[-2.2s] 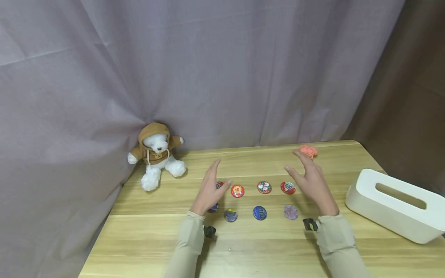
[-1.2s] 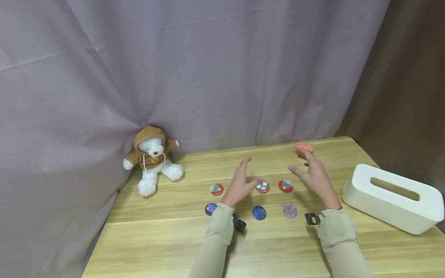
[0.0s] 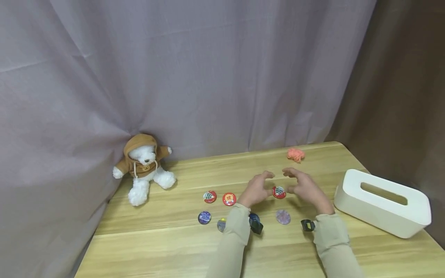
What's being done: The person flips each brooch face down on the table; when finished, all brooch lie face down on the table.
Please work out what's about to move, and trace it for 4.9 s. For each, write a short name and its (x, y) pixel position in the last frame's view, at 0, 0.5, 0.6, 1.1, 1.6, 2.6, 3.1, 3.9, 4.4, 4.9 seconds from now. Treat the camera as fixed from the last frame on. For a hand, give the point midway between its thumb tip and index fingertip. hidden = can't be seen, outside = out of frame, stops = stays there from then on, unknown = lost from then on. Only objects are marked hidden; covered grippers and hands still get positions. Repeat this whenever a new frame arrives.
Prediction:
left hand: (281, 182) (282, 189) stops
right hand: (290, 178) (289, 187) (289, 189) (290, 195) stops

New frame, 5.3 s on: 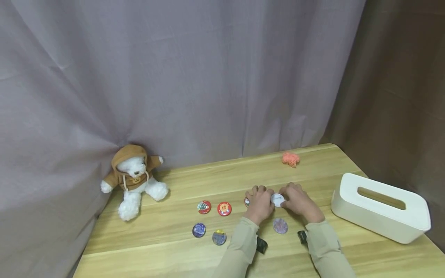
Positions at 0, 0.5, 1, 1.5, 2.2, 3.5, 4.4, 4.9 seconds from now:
left hand: (280, 200) (279, 197) (272, 192) (262, 194) (253, 199) (254, 203) (254, 197) (255, 197)
right hand: (286, 200) (286, 195) (280, 191) (268, 190) (260, 197) (263, 202) (263, 197) (266, 197)

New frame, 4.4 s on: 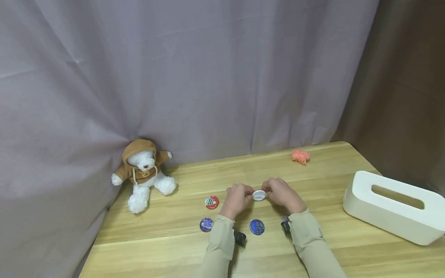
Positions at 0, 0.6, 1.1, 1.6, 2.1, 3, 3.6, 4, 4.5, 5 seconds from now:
left hand: (262, 194) (263, 194) (264, 197) (265, 201) (265, 202) (254, 182) (239, 190) (237, 197) (235, 203) (234, 205)
right hand: (271, 194) (274, 194) (274, 197) (273, 199) (275, 198) (258, 182) (246, 193) (242, 202) stops

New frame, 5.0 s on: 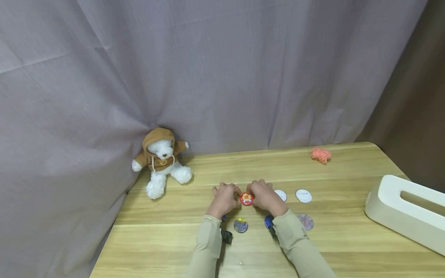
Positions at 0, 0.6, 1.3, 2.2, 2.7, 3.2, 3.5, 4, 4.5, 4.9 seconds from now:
left hand: (248, 200) (249, 202) (248, 200) (251, 193) (253, 194) (254, 195) (256, 195) (256, 196) (256, 196) (251, 188)
right hand: (259, 200) (258, 201) (259, 200) (260, 194) (263, 194) (263, 195) (263, 196) (263, 197) (264, 196) (259, 188)

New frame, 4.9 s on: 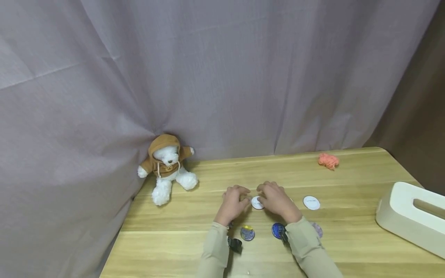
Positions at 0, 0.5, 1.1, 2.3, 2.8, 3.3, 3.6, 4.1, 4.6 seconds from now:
left hand: (257, 194) (249, 192) (237, 197) (237, 205) (238, 206) (238, 205) (237, 204) (238, 202) (240, 197)
right hand: (265, 194) (256, 193) (244, 196) (246, 204) (246, 204) (247, 204) (246, 202) (247, 197) (250, 197)

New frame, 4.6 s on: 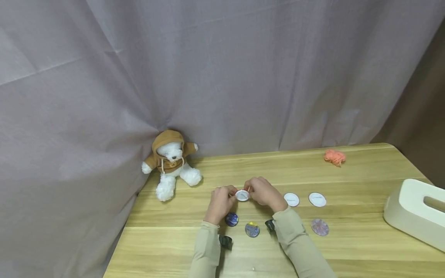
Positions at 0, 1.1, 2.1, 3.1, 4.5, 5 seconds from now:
left hand: (245, 194) (244, 199) (244, 196) (236, 199) (235, 221) (233, 215)
right hand: (255, 193) (254, 196) (250, 195) (243, 197) (245, 219) (241, 215)

